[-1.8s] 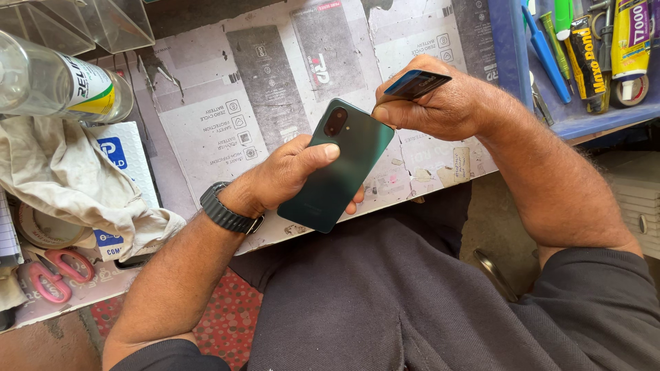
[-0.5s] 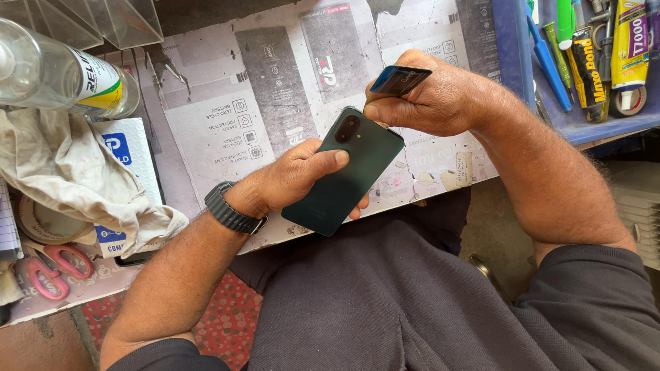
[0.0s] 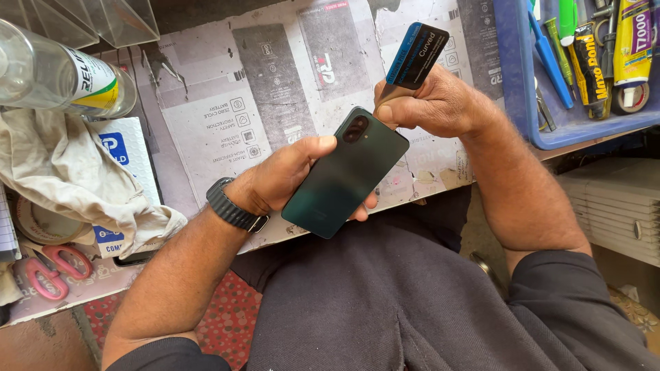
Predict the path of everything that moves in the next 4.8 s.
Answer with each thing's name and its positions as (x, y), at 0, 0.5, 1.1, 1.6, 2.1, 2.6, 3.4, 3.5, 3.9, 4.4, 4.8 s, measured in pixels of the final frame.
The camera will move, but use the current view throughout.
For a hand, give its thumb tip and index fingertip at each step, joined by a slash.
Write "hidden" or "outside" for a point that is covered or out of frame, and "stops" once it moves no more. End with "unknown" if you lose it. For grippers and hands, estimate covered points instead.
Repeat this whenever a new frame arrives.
dark green smartphone: (345, 172) (345, 171) (334, 159) (339, 171) (337, 171) (337, 171) (334, 171) stops
thin metal pry tool with blue-black label: (406, 74) (408, 75) (426, 79) (419, 73) (414, 78) (409, 83) (402, 84) (400, 84) (383, 83) (388, 82) (381, 81)
left hand: (333, 137)/(378, 171) (330, 128)/(380, 155) (308, 113)/(368, 137) (325, 126)/(375, 155) (325, 123)/(373, 152) (326, 124)/(374, 154) (325, 124)/(370, 151) stops
right hand: (385, 116)/(396, 128) (388, 111)/(386, 119) (399, 106)/(396, 120) (391, 104)/(387, 114) (385, 103)/(379, 113) (382, 104)/(377, 116) (377, 104)/(372, 113) (376, 106)/(372, 116) (368, 105)/(374, 117) (367, 103)/(368, 113) (367, 97)/(369, 111)

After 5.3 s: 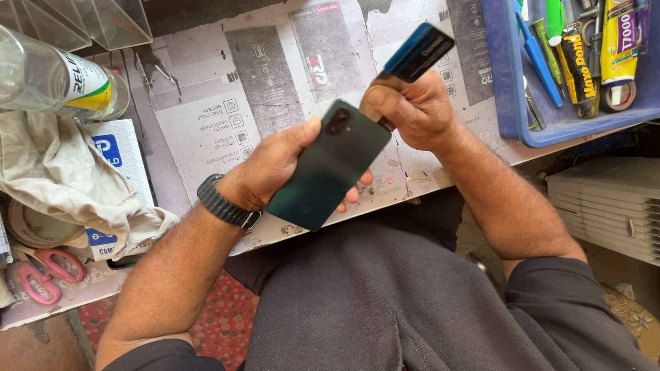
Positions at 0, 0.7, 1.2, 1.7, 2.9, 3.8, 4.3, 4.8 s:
dark green smartphone: (329, 165) (313, 140) (299, 122) (303, 114) (314, 106) (308, 102) (310, 105) (305, 101)
thin metal pry tool with blue-black label: (404, 70) (386, 90) (370, 129) (395, 127) stops
left hand: (311, 113)/(364, 139) (287, 97)/(338, 112) (259, 85)/(324, 91) (264, 71)/(320, 72) (278, 61)/(334, 72) (262, 53)/(330, 71) (266, 58)/(333, 68) (256, 56)/(323, 63)
right hand: (376, 95)/(373, 116) (360, 114)/(356, 130) (344, 157)/(346, 167) (360, 150)/(361, 170) (356, 153)/(358, 171) (355, 152)/(357, 170) (360, 156)/(362, 174) (359, 150)/(361, 171)

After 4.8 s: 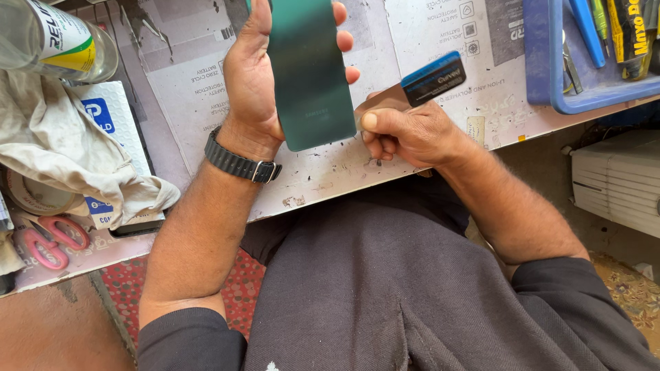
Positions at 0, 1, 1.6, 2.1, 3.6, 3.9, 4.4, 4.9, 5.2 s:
dark green smartphone: (308, 58) (293, 51) (300, 54) (287, 49) (295, 49) (296, 54) (299, 55) (295, 49) (295, 51)
thin metal pry tool with blue-black label: (409, 91) (416, 91) (407, 85) (414, 91) (406, 83) (401, 79) (400, 86) (393, 77) (396, 81)
left hand: (252, 1)/(329, 12) (224, 6)/(301, 1) (235, 3)/(312, 0) (218, 5)/outside outside outside outside/(319, 5) outside outside
right hand: (369, 117)/(370, 140) (374, 102)/(370, 126) (364, 112)/(368, 137) (370, 99)/(366, 123) (366, 107)/(365, 128) (390, 88)/(387, 98) (377, 97)/(378, 112) (369, 97)/(377, 116) (366, 97)/(370, 116)

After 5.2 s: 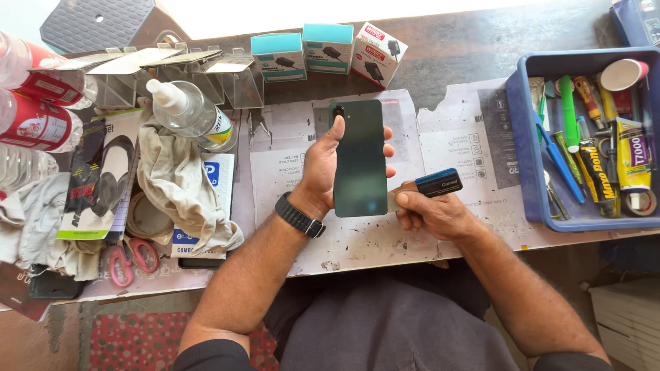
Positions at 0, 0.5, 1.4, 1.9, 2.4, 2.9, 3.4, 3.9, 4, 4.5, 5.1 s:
thin metal pry tool with blue-black label: (423, 189) (425, 192) (430, 195) (428, 197) (427, 196) (427, 196) (419, 202) (415, 205) (416, 204) (413, 205) (402, 211)
left hand: (337, 116)/(382, 127) (334, 118)/(377, 122) (333, 127)/(376, 129) (326, 125)/(366, 129) (324, 124)/(364, 127) (319, 126)/(361, 126) (320, 124)/(361, 126) (326, 125)/(364, 127) (327, 126)/(364, 128) (326, 126)/(366, 131) (321, 129)/(359, 127)
right hand: (400, 196)/(401, 210) (401, 195)/(401, 213) (407, 194)/(401, 211) (406, 192)/(400, 207) (404, 190)/(398, 206) (404, 190)/(393, 206) (396, 196)/(386, 211) (393, 200)/(388, 216) (393, 201)/(388, 217) (394, 204)/(389, 221) (381, 207)/(375, 223)

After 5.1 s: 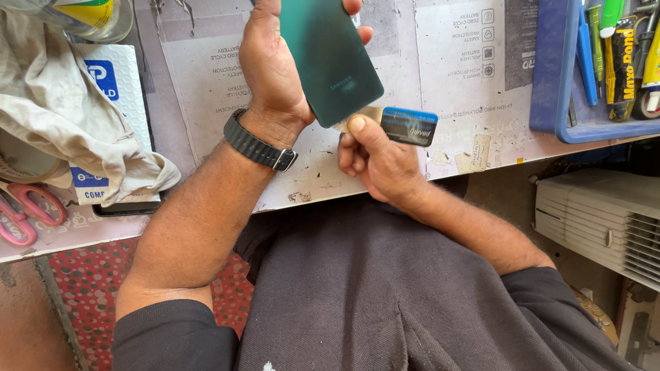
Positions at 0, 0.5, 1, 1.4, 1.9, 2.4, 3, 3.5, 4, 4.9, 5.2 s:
dark green smartphone: (324, 40) (320, 38) (326, 41) (309, 33) (409, 19) (397, 109) (379, 105) (374, 107) (374, 102) (379, 96) (379, 96)
thin metal pry tool with blue-black label: (387, 123) (388, 123) (386, 122) (391, 118) (532, 55) (516, 29) (471, 58) (455, 75) (455, 78) (450, 87) (444, 81)
left hand: outside outside outside outside outside (400, 74)/(430, 86) (380, 38)/(418, 85) (369, 44)/(403, 91) (376, 42)/(401, 91) (384, 38)/(410, 84) (382, 39)/(409, 84)
right hand: (359, 117)/(351, 139) (362, 118)/(349, 139) (359, 120)/(348, 141) (365, 112)/(351, 136) (493, 69)/(482, 96) (485, 49)/(466, 58) (445, 74)/(433, 91) (435, 93)/(434, 108) (434, 87)/(422, 110) (429, 94)/(421, 119) (428, 94)/(422, 114)

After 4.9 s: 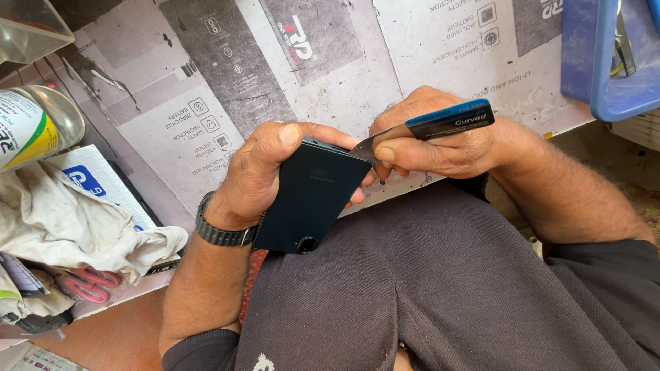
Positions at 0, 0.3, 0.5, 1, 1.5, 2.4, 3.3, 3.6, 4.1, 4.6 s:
thin metal pry tool with blue-black label: (419, 127) (407, 123) (408, 123) (415, 136) (415, 126) (394, 101) (393, 99) (400, 105) (406, 101) (411, 109)
left hand: (296, 125)/(359, 143) (295, 124)/(359, 140) (296, 123)/(359, 140) (293, 126)/(355, 142) (272, 121)/(343, 131) (258, 117)/(330, 124) (257, 117)/(326, 126) (258, 118)/(328, 126) (258, 117)/(327, 122) (257, 113)/(327, 119)
right hand: (384, 156)/(387, 171) (380, 161)/(385, 169) (377, 158)/(383, 168) (377, 160)/(376, 172) (374, 145)/(369, 163) (356, 127)/(354, 152) (358, 132)/(360, 157) (362, 128)/(359, 154) (371, 127)/(356, 146) (370, 128)/(364, 150)

